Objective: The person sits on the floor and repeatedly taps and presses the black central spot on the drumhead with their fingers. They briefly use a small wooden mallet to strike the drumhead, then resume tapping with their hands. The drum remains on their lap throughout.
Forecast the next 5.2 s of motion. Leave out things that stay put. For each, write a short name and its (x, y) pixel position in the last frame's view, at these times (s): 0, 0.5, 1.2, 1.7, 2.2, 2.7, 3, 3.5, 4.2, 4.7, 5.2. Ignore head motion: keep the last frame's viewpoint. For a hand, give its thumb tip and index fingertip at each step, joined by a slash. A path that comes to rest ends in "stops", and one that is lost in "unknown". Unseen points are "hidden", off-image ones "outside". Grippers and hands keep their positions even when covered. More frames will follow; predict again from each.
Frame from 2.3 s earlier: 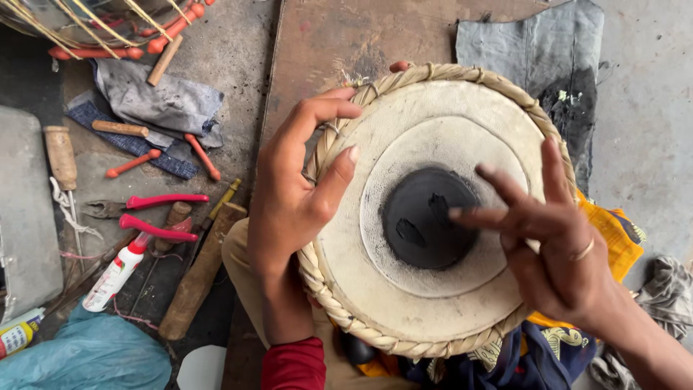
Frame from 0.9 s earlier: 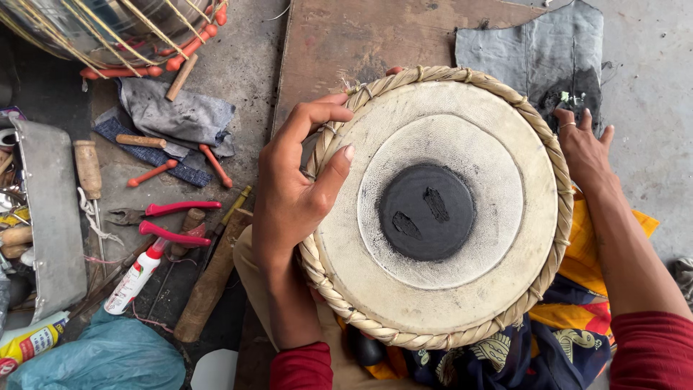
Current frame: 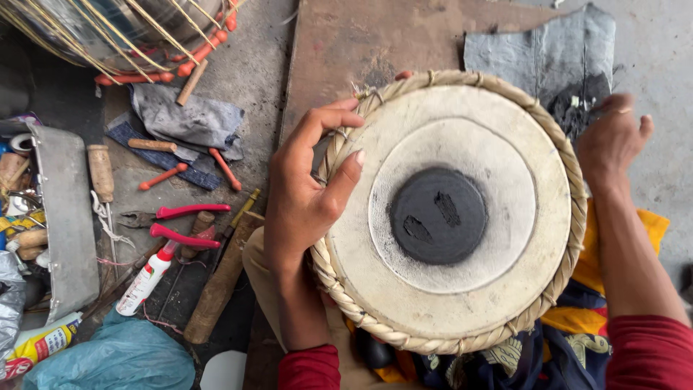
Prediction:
hand drum with cream head and black central spot: (446, 212) (442, 200) (436, 199) (440, 201) (449, 202) (460, 181) (457, 182) (461, 189) stops
left hand: (353, 151)/(350, 117) (352, 147)/(349, 112) (347, 147)/(344, 115) (345, 146)/(347, 126) (349, 144)/(348, 119) (442, 69)/(423, 21) (467, 61)/(445, 49) (461, 67)/(439, 61) (458, 70)/(436, 62) stops
right hand: (602, 106)/(600, 106) (482, 240)/(479, 235) (471, 264)/(446, 257) (451, 264)/(436, 234) (446, 308)/(444, 270) (477, 255)/(459, 224) (476, 227)/(450, 198) (470, 237)/(446, 200) (470, 229)/(453, 195) (473, 222)/(454, 190) (456, 248)/(437, 213)

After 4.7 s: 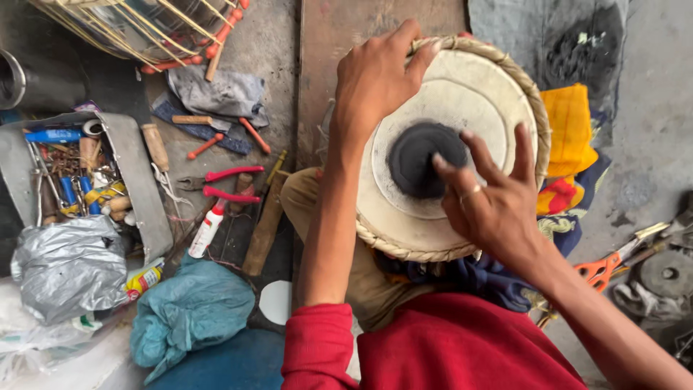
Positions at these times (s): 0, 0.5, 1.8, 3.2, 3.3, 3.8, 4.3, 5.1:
right hand: (446, 175)/(429, 153) (434, 195)/(416, 171) (436, 191)/(418, 166) (435, 196)/(418, 171) (434, 185)/(419, 163) (446, 178)/(431, 152) (444, 168)/(428, 144) (442, 189)/(423, 166)

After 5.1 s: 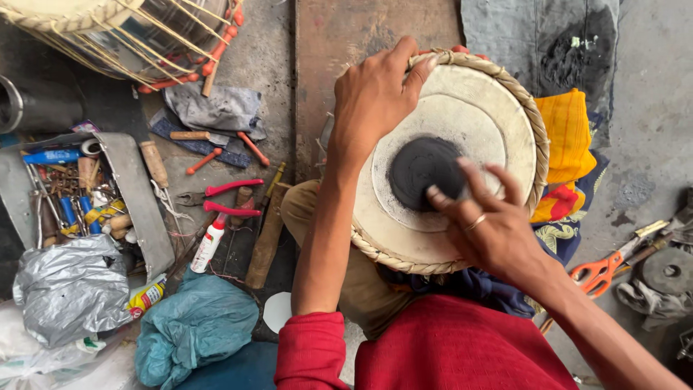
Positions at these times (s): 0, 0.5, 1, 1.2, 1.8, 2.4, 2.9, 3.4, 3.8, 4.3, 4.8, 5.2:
hand drum with cream head and black central spot: (437, 164) (437, 165) (450, 173) (444, 173) (444, 169) (440, 171) stops
left hand: (428, 63)/(411, 58) (429, 63)/(411, 55) (367, 107)/(349, 112) (351, 132)/(329, 137) (431, 72)/(428, 56) (426, 66)/(407, 68) (428, 68)/(405, 71) (427, 70)/(404, 70) stops
right hand: (446, 205)/(426, 183) (452, 185)/(443, 159) (511, 133)/(504, 103) (492, 151)/(481, 120) (457, 211)/(433, 191) (444, 228)/(423, 209) (455, 216)/(436, 197) (453, 192)/(438, 166) (441, 220)/(423, 207) (460, 208)/(443, 188) (430, 195)/(415, 178) (452, 223)/(436, 206)

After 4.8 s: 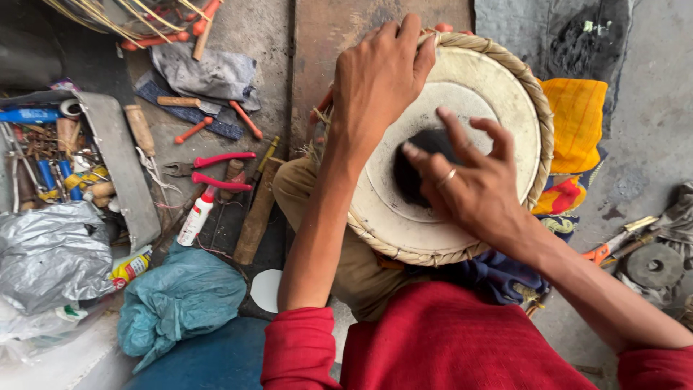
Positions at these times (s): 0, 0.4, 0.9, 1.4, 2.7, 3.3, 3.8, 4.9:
left hand: (433, 37)/(409, 37) (431, 38)/(406, 39) (422, 42)/(401, 42) (358, 75)/(342, 84) (461, 44)/(439, 28) stops
right hand: (429, 176)/(414, 157) (450, 206)/(435, 188) (460, 173)/(453, 149) (520, 122)/(514, 96) (455, 197)/(433, 169) (443, 194)/(424, 176) (451, 210)/(436, 187) (448, 168)/(436, 141)

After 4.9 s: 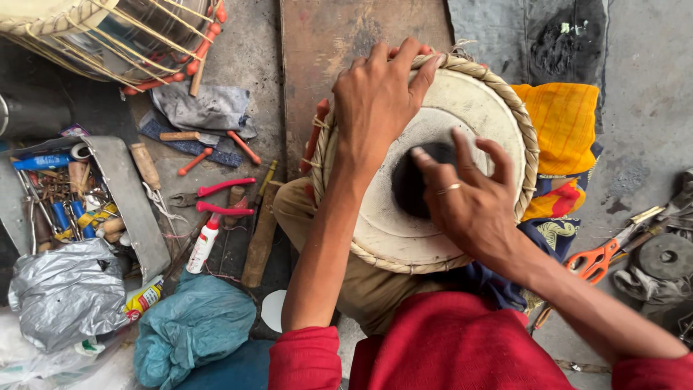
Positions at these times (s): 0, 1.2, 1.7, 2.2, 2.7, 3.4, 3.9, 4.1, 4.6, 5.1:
left hand: (436, 58)/(416, 49) (341, 103)/(327, 105) (436, 52)/(412, 51) (440, 51)/(415, 48) (444, 52)/(417, 48) (442, 48)/(414, 48) (442, 51)/(414, 46) (442, 49)/(414, 45) (440, 51)/(413, 41) (437, 52)/(412, 46)
right hand: (437, 180)/(421, 155) (483, 122)/(466, 99) (447, 206)/(427, 186) (454, 201)/(439, 183) (463, 179)/(451, 155) (459, 177)/(447, 148) (432, 183)/(424, 163) (441, 155)/(432, 142) (446, 210)/(420, 186) (467, 198)/(455, 171)

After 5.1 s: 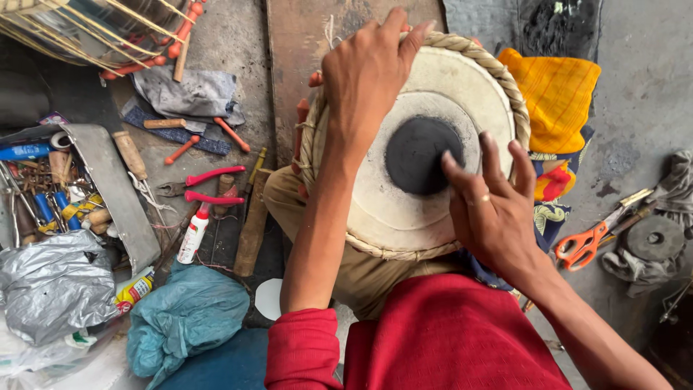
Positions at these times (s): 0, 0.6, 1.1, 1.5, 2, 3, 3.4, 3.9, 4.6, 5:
left hand: (427, 29)/(400, 24) (427, 29)/(400, 22) (426, 27)/(403, 14) (427, 29)/(403, 16) (427, 27)/(397, 21) (417, 33)/(395, 19) (431, 27)/(407, 32) (430, 32)/(404, 38) (430, 35)/(404, 40) (427, 36)/(402, 44)
right hand: (457, 182)/(445, 154) (462, 169)/(454, 137) (445, 160)/(431, 134) (431, 197)/(413, 174) (475, 166)/(476, 141) (472, 159)/(445, 137) (438, 171)/(416, 151) (441, 193)/(431, 171) (438, 194)/(423, 172) (463, 160)/(456, 139)

